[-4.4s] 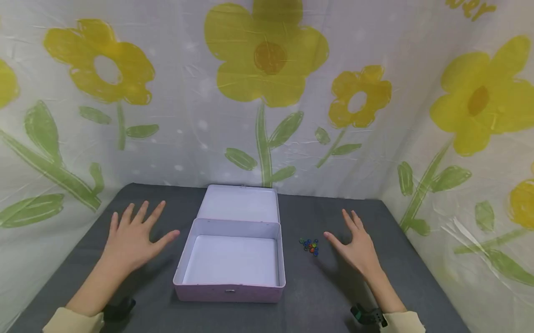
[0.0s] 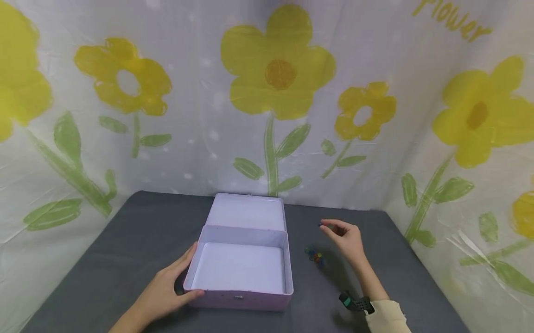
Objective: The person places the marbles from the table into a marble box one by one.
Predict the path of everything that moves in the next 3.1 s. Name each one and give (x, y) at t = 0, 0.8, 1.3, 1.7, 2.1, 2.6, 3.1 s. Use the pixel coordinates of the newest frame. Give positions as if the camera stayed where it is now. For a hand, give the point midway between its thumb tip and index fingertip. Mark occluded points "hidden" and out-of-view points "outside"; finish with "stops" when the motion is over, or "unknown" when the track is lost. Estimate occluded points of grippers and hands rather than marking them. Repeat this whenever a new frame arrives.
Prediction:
blue glass marble: (320, 224) (281, 223) (251, 226) (227, 230) (218, 230) (220, 243) (221, 254)
right hand: (315, 225) (277, 225) (248, 227) (224, 231) (216, 231) (216, 242) (219, 252)

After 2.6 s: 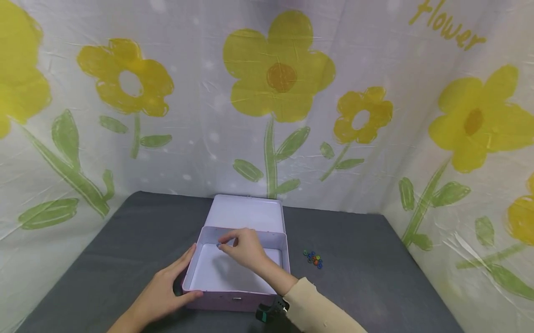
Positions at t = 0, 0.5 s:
blue glass marble: (219, 245) (220, 256)
right hand: (215, 244) (217, 254)

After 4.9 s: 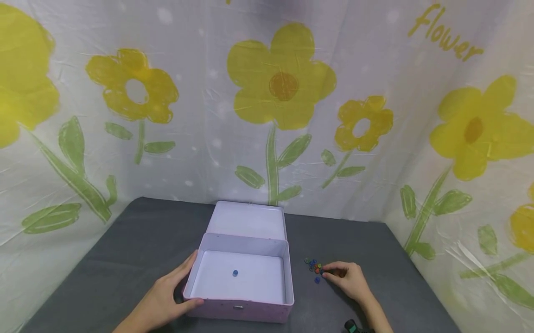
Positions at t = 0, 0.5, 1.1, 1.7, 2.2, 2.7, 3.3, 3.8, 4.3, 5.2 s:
blue glass marble: (322, 271) (322, 268) (317, 247) (301, 230) (273, 233) (252, 235) (229, 234) (224, 241) (226, 253) (237, 268)
right hand: (317, 272) (317, 267) (313, 248) (297, 230) (270, 234) (249, 236) (227, 235) (221, 242) (223, 253) (234, 265)

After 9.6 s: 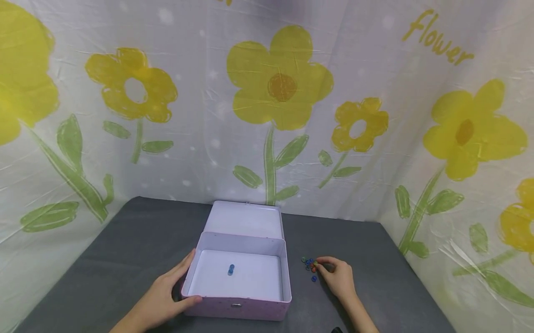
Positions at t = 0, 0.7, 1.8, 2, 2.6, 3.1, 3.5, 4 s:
yellow glass marble: (316, 264) (318, 242) (275, 235) (266, 233) (245, 227) (240, 237) (238, 251) (241, 260)
right hand: (311, 262) (313, 243) (271, 236) (262, 234) (241, 227) (235, 236) (235, 249) (239, 259)

